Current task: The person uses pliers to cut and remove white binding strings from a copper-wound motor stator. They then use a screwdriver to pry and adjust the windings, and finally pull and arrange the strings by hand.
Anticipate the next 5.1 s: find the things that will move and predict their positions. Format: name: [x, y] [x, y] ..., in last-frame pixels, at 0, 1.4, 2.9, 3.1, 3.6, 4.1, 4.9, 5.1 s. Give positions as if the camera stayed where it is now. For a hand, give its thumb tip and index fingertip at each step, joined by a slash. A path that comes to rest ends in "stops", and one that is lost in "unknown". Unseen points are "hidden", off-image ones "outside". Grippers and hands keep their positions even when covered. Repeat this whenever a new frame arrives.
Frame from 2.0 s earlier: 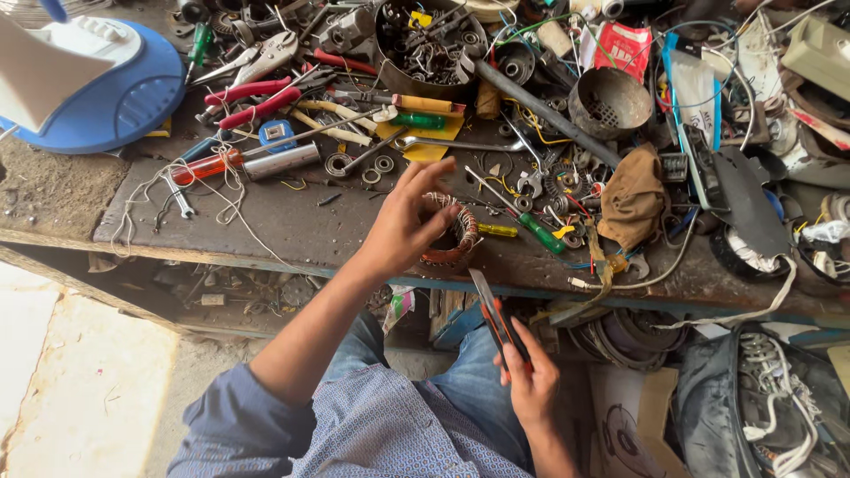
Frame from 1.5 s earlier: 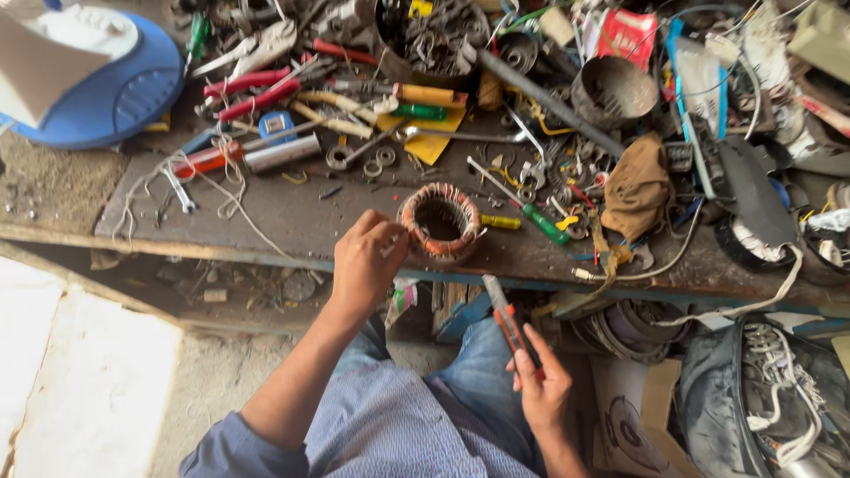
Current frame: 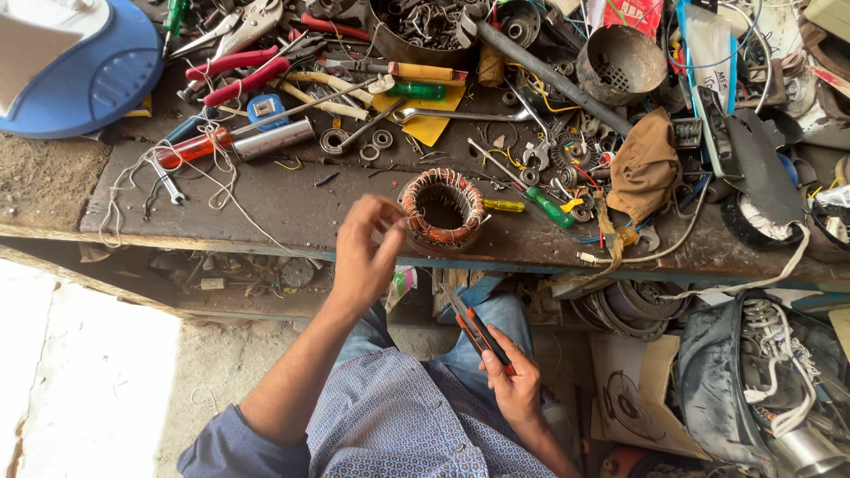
white binding string: [409, 226] [421, 242] [330, 207] [343, 223] [356, 235] [414, 261] [378, 226] [378, 226]
left hand: [403, 223]/[400, 217] [404, 223]/[399, 218] [437, 266]/[435, 220] [451, 271]/[442, 234] [436, 277]/[398, 226] [409, 266]/[395, 257] [415, 266]/[408, 256] [420, 256]/[414, 248]
right hand: [484, 351]/[488, 323] [485, 342]/[490, 319] [486, 340]/[493, 319] [480, 338]/[485, 317] [480, 336]/[485, 316] [482, 335]/[488, 315] stops

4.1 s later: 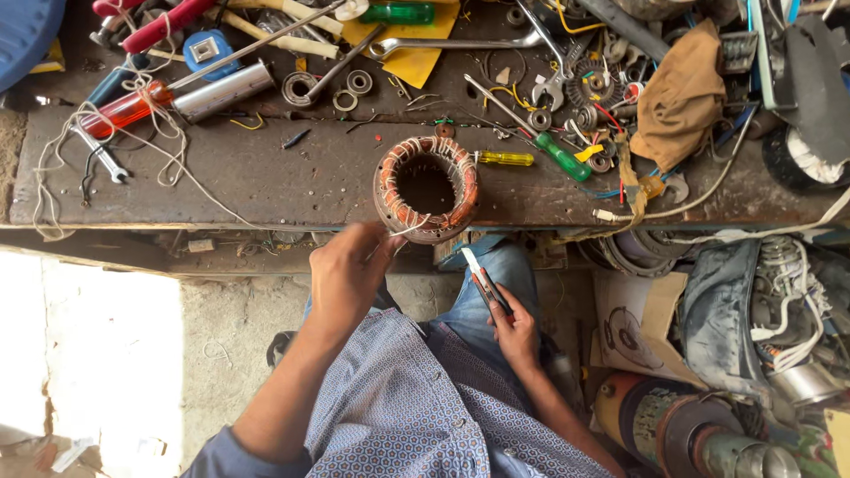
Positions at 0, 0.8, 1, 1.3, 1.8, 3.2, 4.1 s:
orange and black utility knife: [487, 285] [487, 284] [488, 283] [488, 282] [489, 283] [491, 284] [559, 135]
white binding string: [406, 230] [361, 194] [361, 194] [361, 194] [361, 194] [382, 176] [398, 182]
left hand: [401, 237]/[384, 227] [407, 239]/[398, 229] [412, 229]/[405, 221] [411, 228]/[409, 219] [418, 233]/[401, 223] [429, 242]/[407, 231] [378, 215]/[359, 221]
right hand: [486, 294]/[491, 271] [485, 290]/[489, 268] [487, 290]/[492, 267] [487, 290]/[491, 268] [488, 291]/[493, 268] [491, 291]/[495, 269] [562, 159]/[578, 119]

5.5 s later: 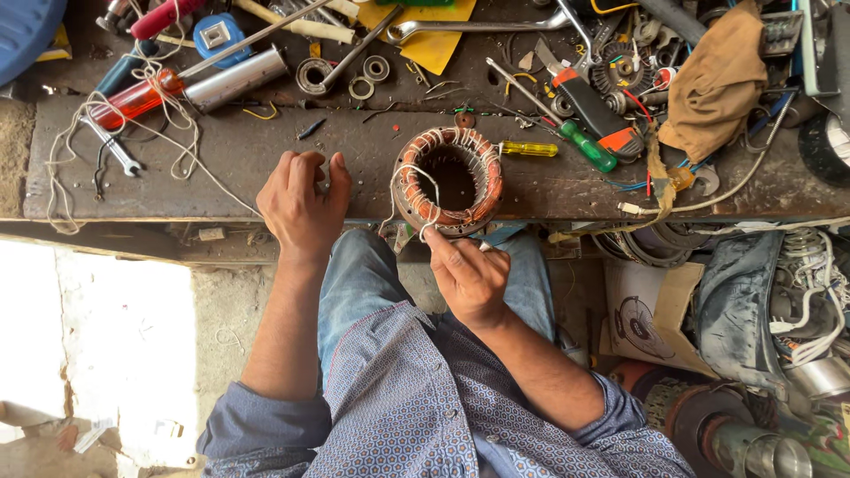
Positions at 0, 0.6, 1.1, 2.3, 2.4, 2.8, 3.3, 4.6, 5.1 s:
white binding string: [422, 199] [432, 262] [424, 244] [451, 75] [456, 130] [386, 177] [437, 148] [384, 188] [394, 191]
left hand: [336, 154]/[323, 166] [335, 155]/[320, 166] [366, 182]/[350, 187] [476, 164]/outside [473, 39]/outside [438, 226]/[426, 210] [442, 191]/[436, 188] [428, 221]/[423, 217] [432, 224]/[425, 220]
right hand: [434, 241]/[429, 223] [419, 326]/[425, 316] [473, 280]/[476, 277] [485, 270]/[483, 277] [485, 268]/[482, 277] [484, 267]/[481, 275] stops

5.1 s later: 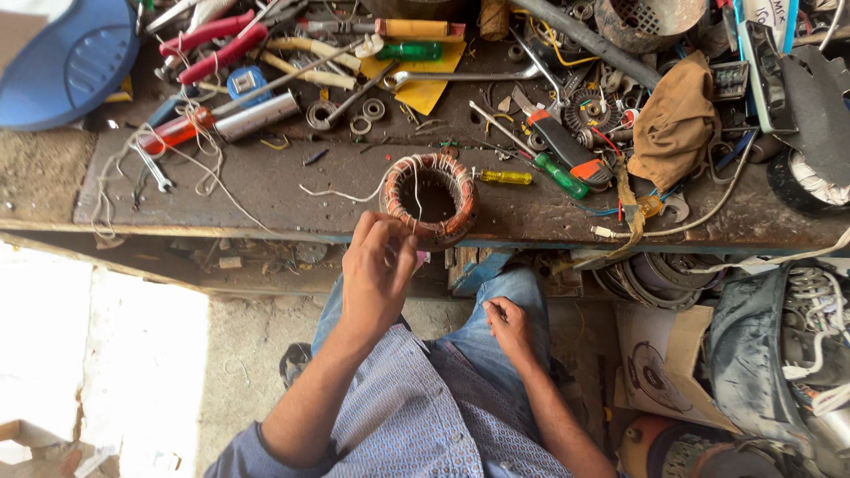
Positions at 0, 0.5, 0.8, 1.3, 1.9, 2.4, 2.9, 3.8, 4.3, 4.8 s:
white binding string: [369, 197] [370, 194] [373, 192] [399, 255] [387, 260] [387, 260] [387, 260] [387, 260] [406, 251] [444, 115]
left hand: [413, 238]/[408, 234] [412, 242]/[410, 243] [405, 241]/[400, 239] [382, 314]/[397, 288] [210, 293]/[193, 278] [118, 189]/[84, 168] [40, 54]/outside [316, 224]/[283, 204] [402, 277]/[396, 273] [483, 149]/[451, 61]
right hand: [474, 289]/[471, 294] [474, 287]/[472, 294] [473, 287]/[472, 296] [474, 289]/[472, 295] [471, 287]/[470, 293] [645, 261]/[640, 259] [318, 363]/[292, 330] [433, 348]/[432, 351] [452, 348]/[450, 353] [444, 350]/[443, 353]

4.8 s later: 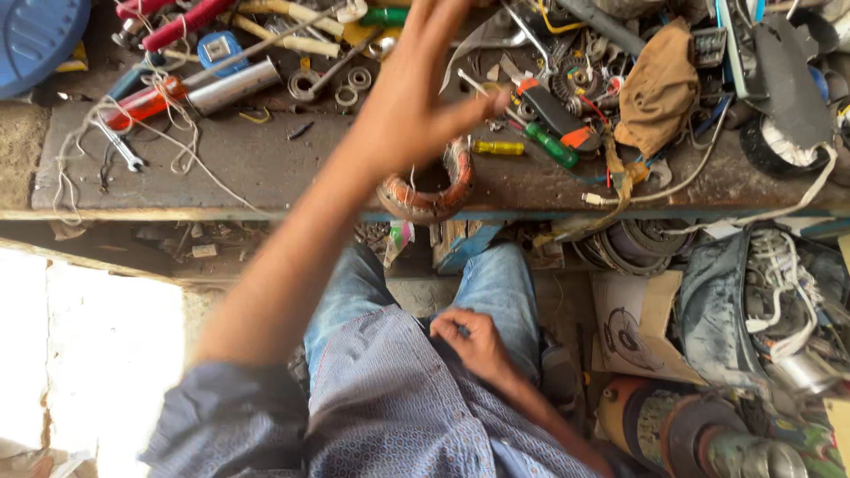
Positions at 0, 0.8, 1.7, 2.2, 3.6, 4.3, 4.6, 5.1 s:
white binding string: [446, 77] [432, 108] [425, 115] [366, 220] [402, 222] stops
left hand: [488, 112]/[457, 16] [404, 212]/[400, 204] [396, 213]/[386, 213] [308, 238]/[295, 217] [391, 182]/[384, 171] [379, 192]/[375, 191] [390, 197]/[383, 194] [390, 200]/[382, 198]
right hand: [439, 325]/[437, 329] [470, 180]/[491, 135] [473, 212]/[479, 171] [474, 202]/[479, 168] [471, 185]/[478, 164] stops

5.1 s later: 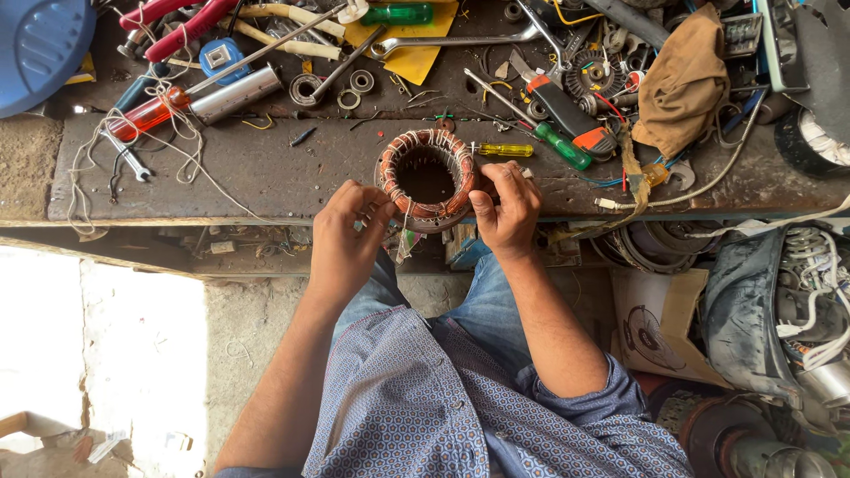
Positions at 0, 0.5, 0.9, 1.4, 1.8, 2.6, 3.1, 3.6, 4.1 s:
white binding string: [404, 228] [403, 222] [400, 215] [261, 219] [325, 253] [328, 216] [276, 200] [528, 49] [470, 153]
left hand: [392, 208]/[384, 205] [395, 210]/[381, 211] [397, 226]/[387, 216] [162, 230]/[143, 216] [244, 249]/[259, 256] [358, 243]/[333, 200] [382, 221]/[377, 201] [474, 193]/[497, 116] [390, 212]/[386, 202]

